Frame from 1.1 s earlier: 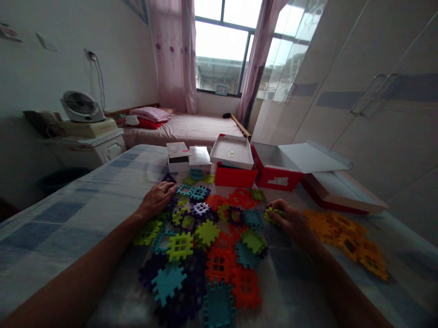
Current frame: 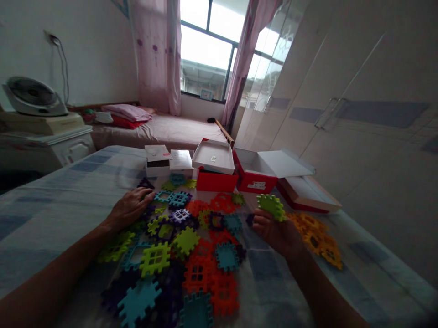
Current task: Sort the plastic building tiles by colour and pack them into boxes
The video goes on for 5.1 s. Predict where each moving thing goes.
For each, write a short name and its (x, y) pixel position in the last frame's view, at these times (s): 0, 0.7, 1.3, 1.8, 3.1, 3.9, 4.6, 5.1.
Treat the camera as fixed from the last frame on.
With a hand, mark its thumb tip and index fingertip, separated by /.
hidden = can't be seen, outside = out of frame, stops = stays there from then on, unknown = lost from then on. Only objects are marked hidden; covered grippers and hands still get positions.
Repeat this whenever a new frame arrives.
lime green solid square tile: (271, 207) (242, 200) (240, 202) (226, 215) (235, 215) (269, 264) (293, 276) (302, 270)
lime green tile: (237, 198) (237, 198) (239, 196) (226, 210) hidden hidden hidden hidden
lime green lattice tile: (204, 219) (204, 219) (204, 219) (204, 219) (234, 201) hidden hidden hidden
left hand: (155, 194)/(155, 193) (155, 194)/(155, 193) (154, 191)/(155, 189) (149, 188)/(152, 188) (170, 200)/(178, 201) (170, 203)/(177, 200) (169, 202)/(175, 204) (169, 202)/(174, 204)
right hand: (269, 207)/(267, 216) (243, 195)/(244, 198) (242, 198)/(244, 191) (228, 211)/(226, 211) (243, 220)/(242, 211) (276, 249)/(272, 249) (294, 260)/(294, 248) (302, 241)/(302, 228)

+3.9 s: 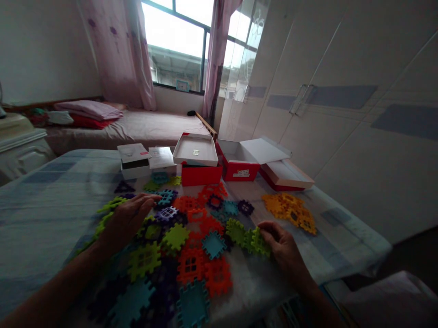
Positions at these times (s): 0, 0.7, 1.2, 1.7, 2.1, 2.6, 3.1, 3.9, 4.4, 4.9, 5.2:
lime green solid square tile: (257, 242) (279, 248) (285, 242) (285, 242) (285, 242) (285, 242) (280, 231) (282, 223) hidden hidden hidden
pile of yellow tiles: (291, 211) (291, 211) (291, 211) (302, 207) (313, 205) (312, 206) (310, 214) stops
left hand: (153, 203)/(162, 199) (153, 202)/(160, 203) (153, 203)/(160, 203) (148, 205)/(159, 202) (147, 206)/(158, 203) (151, 202)/(158, 203) (154, 202)/(160, 203) (102, 184)/(114, 182) (116, 188)/(125, 191) (119, 188)/(128, 191) (119, 188)/(129, 191)
right hand: (262, 229)/(259, 229) (279, 235)/(278, 225) (284, 217)/(284, 206) (274, 205)/(267, 200) (294, 206)/(291, 197) (298, 207)/(296, 197) (278, 234)/(270, 221) (248, 234)/(243, 219) (261, 206)/(262, 196) (171, 255)/(169, 232) (179, 244)/(178, 229)

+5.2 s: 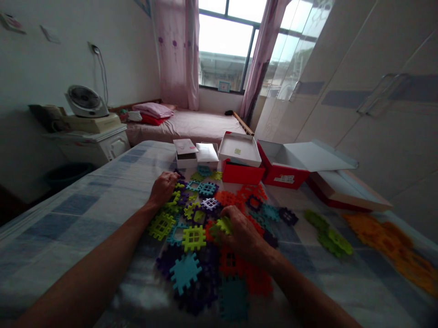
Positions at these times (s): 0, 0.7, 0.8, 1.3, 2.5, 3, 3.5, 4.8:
lime green solid square tile: (221, 229) (314, 207) (309, 209) (309, 209) hidden hidden hidden hidden
lime green four-pane window tile: (194, 238) (194, 238) (194, 238) (194, 238) (194, 216) (200, 203) (262, 197) hidden
right hand: (220, 233)/(219, 220) (313, 207)/(309, 196) (312, 211)/(312, 198) (308, 216)/(316, 207) (200, 213)/(199, 213) (204, 200)/(207, 202) (268, 191)/(266, 187) (199, 182)/(192, 177)

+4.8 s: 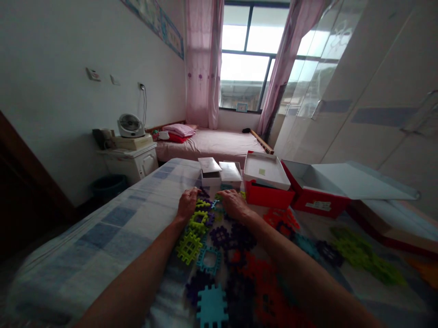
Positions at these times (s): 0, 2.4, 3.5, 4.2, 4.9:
flat lime green tile: hidden (226, 207) (224, 211) (226, 210) (253, 212)
right hand: (224, 202)/(217, 196) (224, 193)/(227, 198) (229, 216)/(225, 213) (222, 216)/(221, 211) (253, 209)/(251, 204)

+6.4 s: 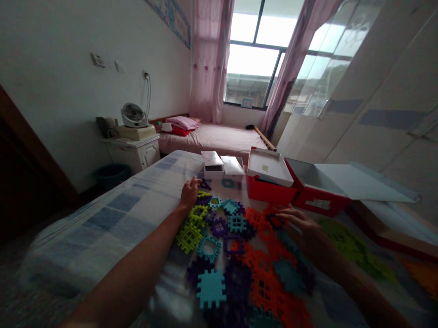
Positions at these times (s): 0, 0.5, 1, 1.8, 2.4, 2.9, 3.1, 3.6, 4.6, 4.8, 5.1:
lime green window tile: (188, 237) (188, 237) (190, 231) (271, 211) (340, 229) hidden hidden hidden hidden hidden hidden
bunch of lime green tiles: hidden hidden hidden (195, 226) (195, 226) (195, 226) (195, 226) (194, 225) (187, 231) (199, 220) (277, 208)
left hand: (195, 176)/(203, 183) (189, 173)/(199, 180) (180, 171)/(192, 177) (184, 172)/(194, 179) (185, 172)/(194, 180) (185, 172)/(196, 179) (184, 172)/(195, 179) (183, 171)/(195, 179) (171, 171)/(185, 175) stops
right hand: (286, 226)/(274, 220) (208, 219)/(204, 217) (199, 233)/(196, 231) (271, 219)/(268, 213) (336, 230)/(338, 226) (223, 225)/(209, 215) (212, 224)/(196, 217) (209, 224)/(198, 213) (188, 249)/(186, 227) (202, 238)/(202, 216) (281, 216)/(277, 206)

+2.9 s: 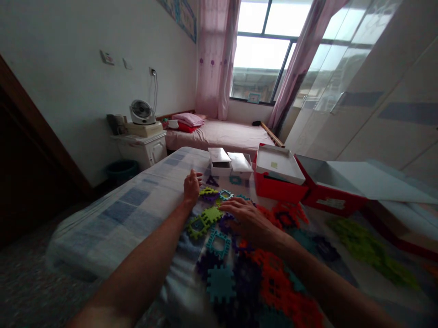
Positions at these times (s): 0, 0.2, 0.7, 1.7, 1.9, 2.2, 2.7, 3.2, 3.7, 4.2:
bunch of lime green tiles: (205, 220) (205, 220) (202, 221) (195, 227) (208, 216) (288, 206) (359, 228) (348, 232) hidden hidden
small lime green tile: hidden hidden hidden hidden hidden (221, 204) (221, 204) (221, 204) (221, 204) (227, 191)
left hand: (193, 168)/(203, 176) (192, 168)/(202, 175) (191, 168)/(202, 175) (179, 167)/(192, 171) (179, 168)/(192, 172) (182, 168)/(194, 172) (184, 170)/(194, 176) (186, 169)/(195, 174) stops
right hand: (231, 222)/(217, 212) (220, 220)/(204, 213) (217, 220)/(206, 210) (197, 244)/(194, 223) (211, 233)/(210, 212) (292, 215)/(287, 204) (364, 229)/(369, 219) (343, 217)/(340, 207) (227, 213)/(225, 208) (225, 197)/(226, 199)

